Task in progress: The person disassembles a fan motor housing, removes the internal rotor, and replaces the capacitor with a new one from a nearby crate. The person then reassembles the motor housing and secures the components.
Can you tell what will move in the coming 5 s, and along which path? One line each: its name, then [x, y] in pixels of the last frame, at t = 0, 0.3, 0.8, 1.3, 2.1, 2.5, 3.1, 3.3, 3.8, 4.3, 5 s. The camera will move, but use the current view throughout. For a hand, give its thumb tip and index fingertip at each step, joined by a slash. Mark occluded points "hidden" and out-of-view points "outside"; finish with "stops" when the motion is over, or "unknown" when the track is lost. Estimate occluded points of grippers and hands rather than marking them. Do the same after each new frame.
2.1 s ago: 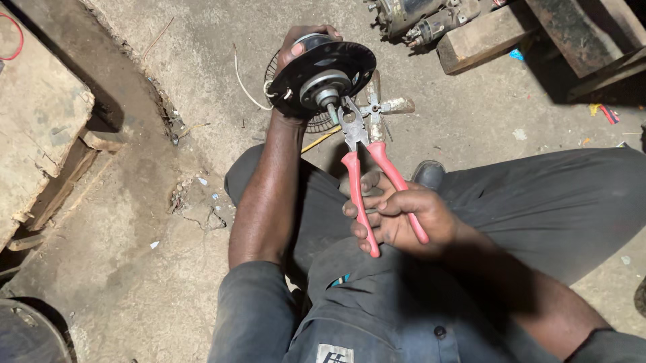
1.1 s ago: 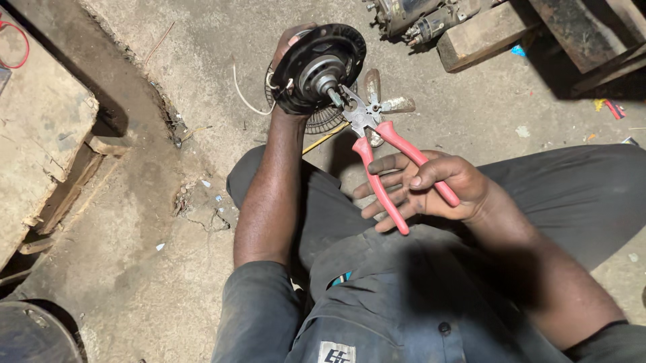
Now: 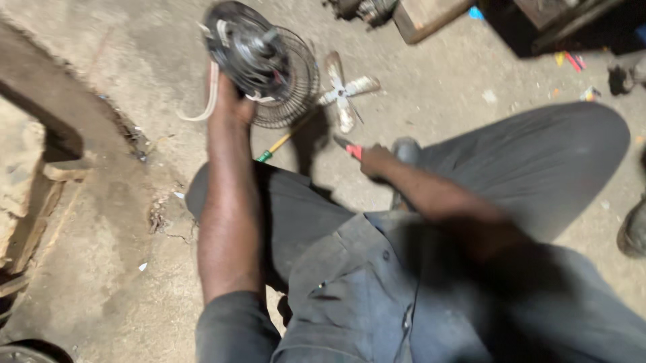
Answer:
black fan motor housing with round flange: [247, 52] [278, 65] [344, 70] [306, 66] [319, 67] [318, 65] [321, 68] [320, 67] [320, 75] [314, 86] [315, 85]
red-handled pliers: [353, 150] [346, 171] stops
silver motor end cap: [250, 50] [248, 56] [316, 77] [269, 60] [284, 62] [282, 63] [285, 63] [283, 65] [283, 71] [283, 83] [279, 83]
left hand: [229, 48]/[246, 39] [255, 42]/[254, 40] [349, 99]/[307, 33] [281, 52]/[272, 38] [314, 69]/[283, 45] [315, 74]/[284, 46] [317, 73]/[285, 44] [313, 74]/[284, 46] [313, 73]/[285, 48] [310, 80]/[283, 58] [307, 74]/[283, 65]
right hand: [365, 162]/[362, 153] [337, 117]/[339, 118] [361, 68]/[355, 42] [335, 64]/[336, 56] [340, 40]/[330, 52] [339, 70]/[337, 54] [346, 44]/[338, 55] [337, 64]/[337, 52] [345, 61]/[341, 48] [342, 67]/[335, 62] [341, 75]/[330, 69]

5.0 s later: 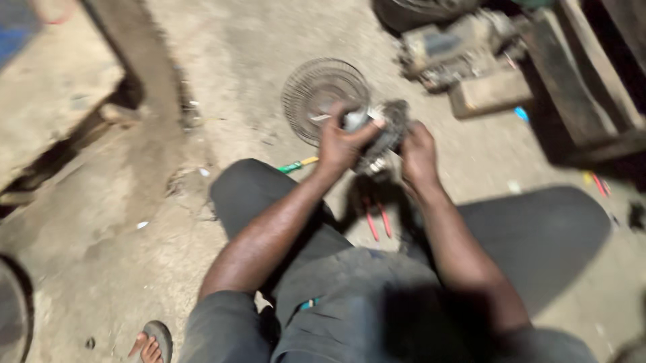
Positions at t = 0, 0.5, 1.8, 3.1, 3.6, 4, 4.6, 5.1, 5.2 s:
black fan motor housing with round flange: [382, 133] [374, 135] [373, 140] [380, 145] [379, 144] [379, 145] [377, 147] [384, 157] [387, 157]
silver motor end cap: [355, 121] [351, 123] [351, 127] [359, 131] [357, 130] [359, 133] [361, 136] [368, 139] [388, 133]
left hand: [382, 123]/[364, 109] [370, 124]/[358, 114] [372, 130]/[360, 119] [380, 131]/[366, 121] [378, 130]/[365, 120] [379, 130]/[368, 118] [360, 119]/[364, 119] [385, 126]/[381, 126] [384, 113]/[377, 115]
right hand: [404, 134]/[397, 127] [391, 136]/[391, 136] [398, 139]/[395, 145] [398, 150]/[401, 143] [398, 148]/[400, 142] [402, 145]/[400, 141] [404, 144]/[387, 142] [406, 145]/[385, 139] [408, 149]/[389, 143]

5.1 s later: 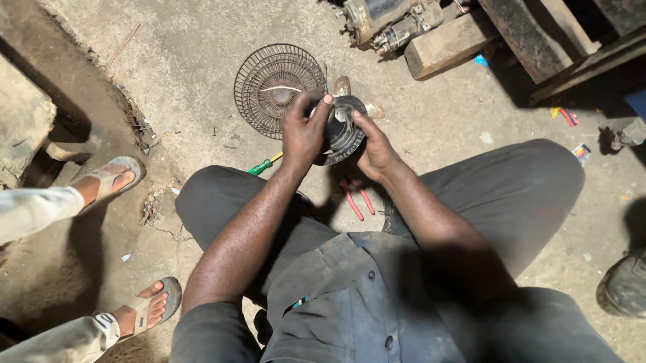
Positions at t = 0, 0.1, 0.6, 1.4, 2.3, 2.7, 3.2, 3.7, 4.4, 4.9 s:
black fan motor housing with round flange: [338, 129] [343, 128] [445, 60] [384, 91] [287, 72] [331, 81] [359, 94] [357, 95] [401, 77] [388, 87]
silver motor end cap: [316, 114] [335, 103] [446, 38] [365, 74] [256, 65] [297, 85] [332, 105] [330, 107] [293, 87] [294, 95]
left hand: [329, 97]/[326, 97] [325, 83]/[318, 86] [324, 105]/[323, 107] [373, 114]/[358, 52] [278, 68]/[284, 63] [326, 89]/[306, 68] [360, 121]/[327, 84] [352, 125]/[324, 87] [290, 78]/[290, 62] [295, 98]/[298, 81]
right hand: [358, 111]/[336, 110] [361, 115]/[342, 113] [494, 37]/[462, 30] [412, 66]/[381, 66] [382, 119]/[377, 125] [369, 71]/[340, 71] [389, 77]/[362, 73] [378, 84]/[360, 77] [412, 76]/[396, 65] [403, 78]/[387, 69]

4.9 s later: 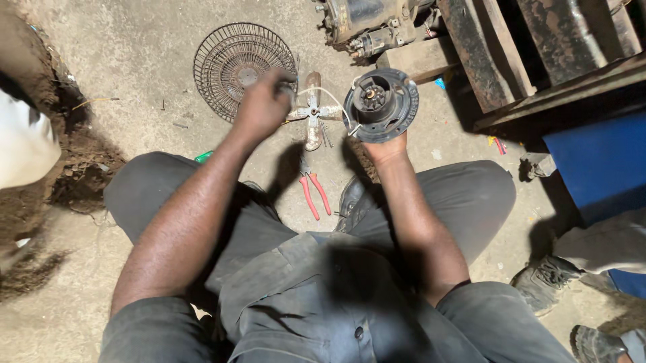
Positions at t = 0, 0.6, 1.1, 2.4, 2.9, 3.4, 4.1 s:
black fan motor housing with round flange: [380, 103] [372, 114] [381, 118] [375, 121] [356, 116] [352, 116] [357, 121]
silver motor end cap: [287, 94] [324, 155] [335, 156] [326, 154] hidden hidden [320, 123]
left hand: [287, 97]/[292, 79] [328, 153]/[343, 116] [340, 153]/[351, 122] [349, 145]/[351, 132] [330, 137]/[336, 120] [332, 163]/[348, 116] [332, 130]/[320, 119]
right hand: [395, 97]/[381, 85] [376, 103]/[362, 94] [394, 110]/[378, 98] [390, 111]/[370, 100] [371, 106]/[354, 99] [365, 108]/[350, 103] [377, 120]/[362, 110]

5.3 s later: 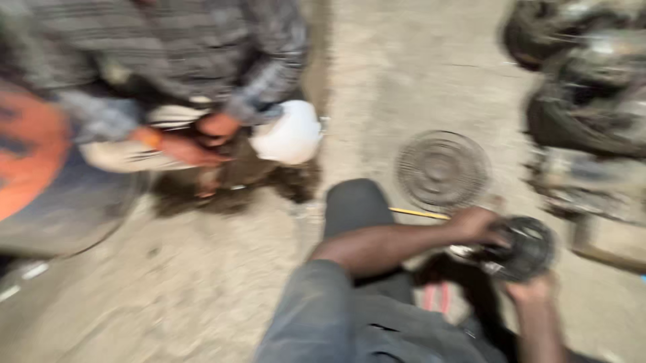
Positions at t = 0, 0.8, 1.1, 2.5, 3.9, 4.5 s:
black fan motor housing with round flange: [519, 248] [505, 239] [493, 234] [496, 238] [409, 152] [424, 160]
silver motor end cap: hidden hidden [456, 221] [440, 242] [396, 186] [404, 190]
left hand: [501, 246]/[499, 226] [490, 238]/[484, 225] [464, 192]/[464, 188] [472, 246]/[470, 205] [407, 156]/[406, 153] [420, 162]/[415, 156]
right hand: [526, 247]/[511, 227] [520, 241]/[505, 225] [508, 229]/[493, 216] [507, 223]/[487, 213] outside [546, 322]/[553, 318]

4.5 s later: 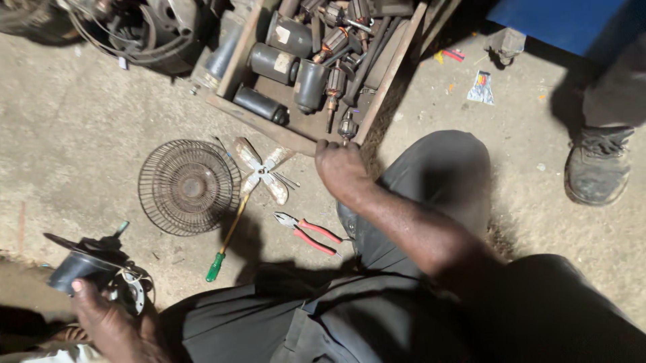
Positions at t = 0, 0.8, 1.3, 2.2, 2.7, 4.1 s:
black fan motor housing with round flange: [89, 264] [81, 268] [54, 286] [242, 238] [254, 237] [219, 234]
silver motor end cap: [129, 292] [127, 288] [112, 301] [196, 286] [239, 278] [230, 277]
wooden drawer of spare motor parts: [315, 66] [288, 72] stops
small spare rotor with shaft: [348, 125] [333, 117] [324, 112] [201, 194] [242, 188] [307, 36]
left hand: [76, 286]/[87, 265] [73, 279]/[80, 258] [41, 308]/[57, 278] [257, 265]/[220, 218] [257, 258]/[233, 216] [225, 249]/[190, 229]
right hand: [327, 158]/[326, 149] [327, 135]/[326, 131] [312, 113]/[316, 95] [189, 181]/[195, 183] [223, 184]/[221, 181] [305, 19]/[305, 22]

